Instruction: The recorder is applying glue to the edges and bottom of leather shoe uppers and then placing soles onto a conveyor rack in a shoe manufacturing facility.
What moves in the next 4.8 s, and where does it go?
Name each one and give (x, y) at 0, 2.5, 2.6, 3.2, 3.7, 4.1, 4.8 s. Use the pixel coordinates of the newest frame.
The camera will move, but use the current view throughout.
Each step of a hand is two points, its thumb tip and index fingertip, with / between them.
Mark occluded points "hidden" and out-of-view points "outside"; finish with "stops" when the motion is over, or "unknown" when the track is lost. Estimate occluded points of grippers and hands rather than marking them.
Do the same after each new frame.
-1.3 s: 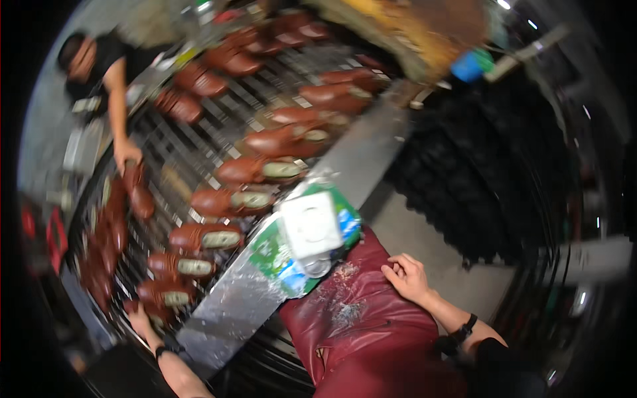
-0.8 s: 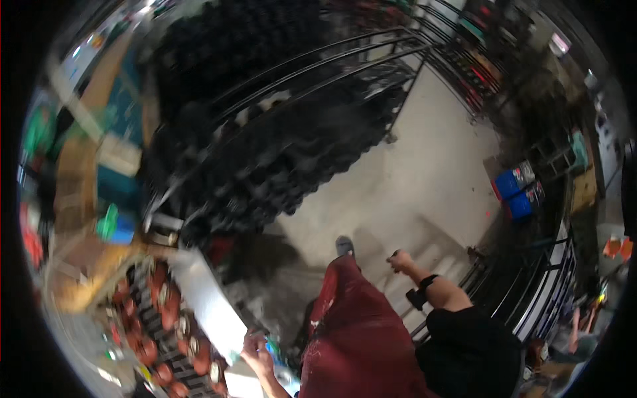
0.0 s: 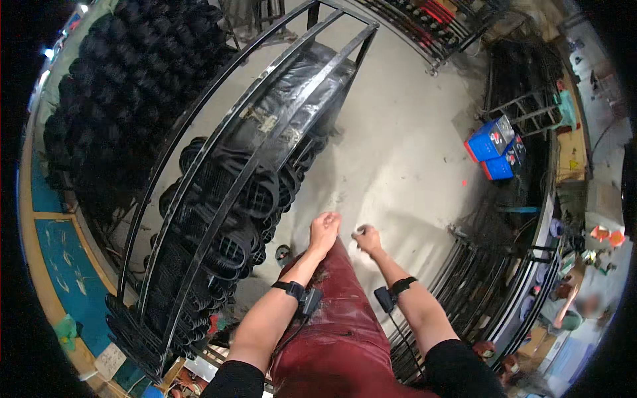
black rubber sole: hidden outside outside (186, 396) stops
left hand: (337, 218)/(335, 214) outside outside outside outside outside (262, 350)/(260, 343)
right hand: (351, 233)/(356, 231) (191, 386)/(174, 381) (185, 386)/(168, 382) (216, 386)/(197, 374) (221, 394)/(208, 395) outside (306, 291)/(310, 286)

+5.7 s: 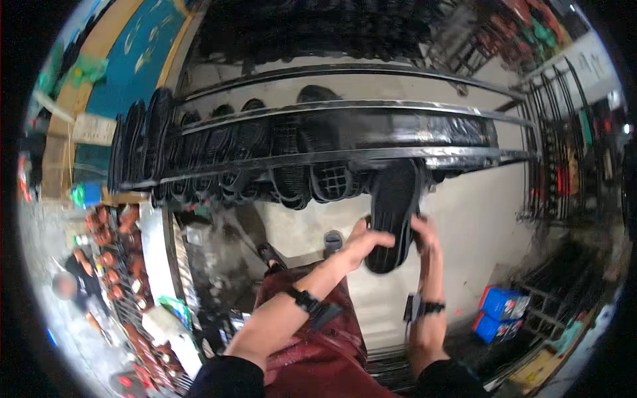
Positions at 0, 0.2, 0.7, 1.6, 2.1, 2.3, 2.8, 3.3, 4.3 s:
black rubber sole: (392, 214) (339, 275) (151, 286) (115, 300) (133, 304) stops
black rubber sole: hidden hidden (192, 272) (134, 251) (124, 288) stops
black rubber sole: hidden hidden hidden (140, 287) (140, 287) (138, 284) (113, 304) (153, 338) (152, 345)
black rubber sole: hidden hidden hidden (103, 277) (103, 277) (103, 277) (128, 252) (132, 337) (144, 329)
black rubber sole: hidden hidden hidden hidden hidden hidden (205, 214) (205, 214) (194, 265)
black rubber sole: hidden hidden hidden hidden hidden hidden hidden (120, 296) (143, 251)
left hand: (393, 243)/(393, 224) (325, 303)/(332, 276) (176, 292)/(171, 285) (133, 299)/(135, 301) (146, 304)/(156, 306) (159, 287)/(159, 297) (134, 308)/(135, 316) (161, 338)/(164, 338) (173, 287)/(164, 291)
right hand: (410, 219)/(408, 213) (365, 289)/(373, 273) (217, 266)/(208, 245) (154, 256)/(162, 244) (140, 286)/(131, 270) (141, 272)/(131, 252) (152, 246)/(157, 229) (148, 327)/(138, 317) (152, 256)/(154, 233)

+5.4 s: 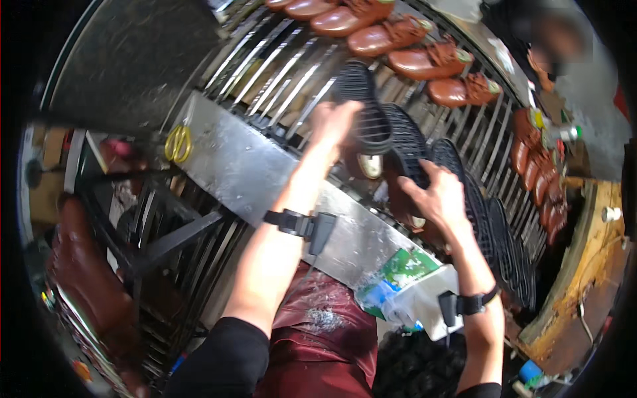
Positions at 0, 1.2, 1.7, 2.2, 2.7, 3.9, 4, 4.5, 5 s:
black rubber sole: (362, 106) (398, 235) stops
black rubber sole: (407, 145) (429, 279) stops
white-handled glue brush: hidden (404, 315) (402, 327) (374, 319) (382, 272) (360, 320) (355, 335) (361, 346) (372, 373)
brown leather shoe upper: (90, 284) (176, 280) (299, 293) (331, 312) (329, 309) (325, 323) (324, 323) (329, 326) (345, 317)
left hand: (357, 104)/(357, 109) (163, 297)/(160, 266) (285, 276)/(301, 258) (309, 288)/(313, 290) (310, 292)/(312, 293) (318, 292)/(326, 289) (318, 291)/(326, 288) (323, 295)/(334, 291) (336, 286)/(352, 275)
right hand: (402, 181)/(424, 162) (405, 315)/(412, 315) (401, 325)/(404, 328) (373, 319)/(374, 314) (380, 273)/(378, 269) (372, 320)/(363, 318) (363, 335)/(356, 334) (368, 351)/(364, 342) (362, 382)/(375, 370)

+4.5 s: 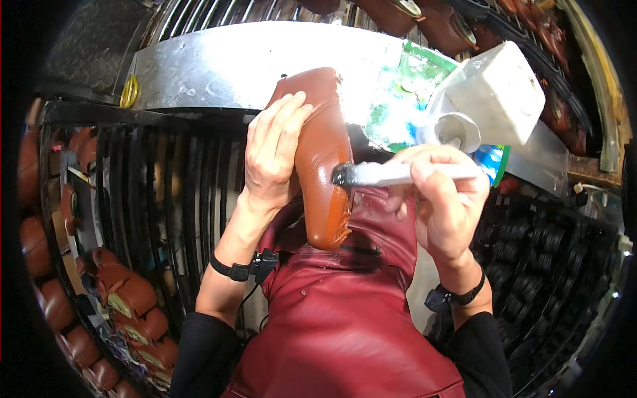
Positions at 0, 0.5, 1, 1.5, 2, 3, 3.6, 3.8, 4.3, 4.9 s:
white-handled glue brush: (403, 174) (455, 154) (452, 133) (463, 157) (422, 176) (439, 141) (442, 126) (442, 123) (451, 137) (459, 152)
brown leather shoe upper: (318, 157) (332, 121) (307, 29) (325, 159) (322, 165) (313, 134) (262, 4) (273, 4) outside outside
left hand: (303, 138)/(307, 105) (306, 96)/(310, 51) (289, 79)/(270, 24) (297, 179)/(290, 134) (290, 163)/(303, 127) (280, 121)/(306, 106) outside outside (132, 236)/(114, 240) (155, 202)/(165, 166)
right hand: (423, 172)/(406, 170) (448, 199)/(456, 146) (458, 133)/(454, 128) (481, 147)/(467, 155) (439, 170)/(428, 173) (436, 145)/(425, 110) (460, 118)/(448, 132) (465, 116)/(454, 129) (481, 132)/(462, 130) (457, 149)/(464, 143)

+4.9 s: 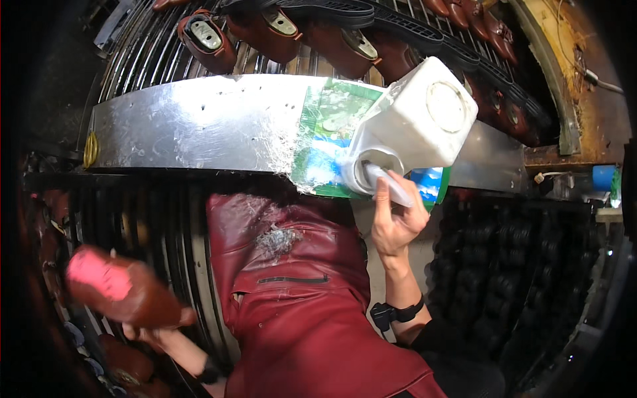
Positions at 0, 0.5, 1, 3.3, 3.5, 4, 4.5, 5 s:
white-handled glue brush: (388, 184) (320, 186) (292, 143) (358, 198) (320, 261) (320, 291) (343, 206) (317, 150)
brown leather shoe upper: (124, 289) (241, 210) (244, 213) (269, 220) (259, 217) (247, 198) (249, 179) (202, 117)
left hand: (124, 260)/(129, 224) (232, 210)/(229, 206) (236, 209)/(232, 202) (232, 230)/(250, 207) (221, 212)/(240, 194) (207, 185)/(228, 175) (247, 195)/(241, 165) (170, 100)/(175, 95)
right hand: (385, 182)/(392, 174) (328, 181)/(321, 180) (289, 141)/(286, 145) (374, 189)/(361, 193) (328, 265)/(324, 260) (317, 302)/(319, 281) (349, 217)/(327, 176) (341, 151)/(327, 149)

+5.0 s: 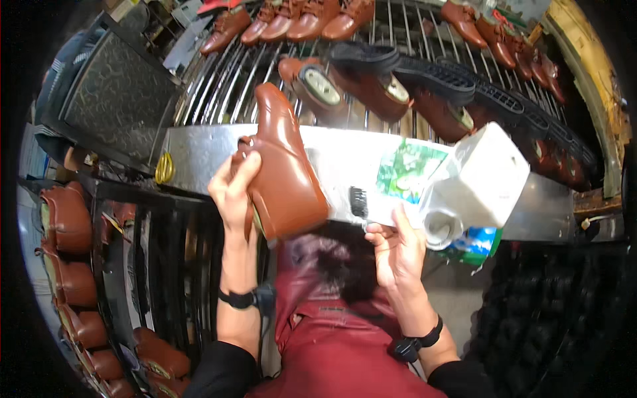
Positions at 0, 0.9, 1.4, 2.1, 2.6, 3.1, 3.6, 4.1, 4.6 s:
white-handled glue brush: (384, 208) (428, 222) (460, 243) (382, 247) (361, 201) (354, 346) (382, 325) (389, 204) (444, 242)
brown leather shoe upper: (282, 167) (273, 92) stops
brown leather shoe upper: hidden hidden (162, 353) (310, 254) (307, 258) (312, 260) (325, 253) (307, 161) (330, 245)
left hand: (252, 151)/(257, 145) (179, 314)/(164, 312) (165, 368)/(158, 353) (306, 257)/(302, 255) (306, 258)/(302, 253) (307, 250)/(305, 241) (308, 237)/(308, 210) (300, 206)/(292, 149) (303, 265)/(300, 229)
right hand: (405, 210)/(393, 207) (452, 222)/(438, 211) (467, 242)/(469, 232) (388, 241)/(382, 237) (358, 193)/(357, 195) (354, 352)/(348, 337) (377, 341)/(382, 318) (387, 220)/(388, 201) (451, 236)/(445, 236)

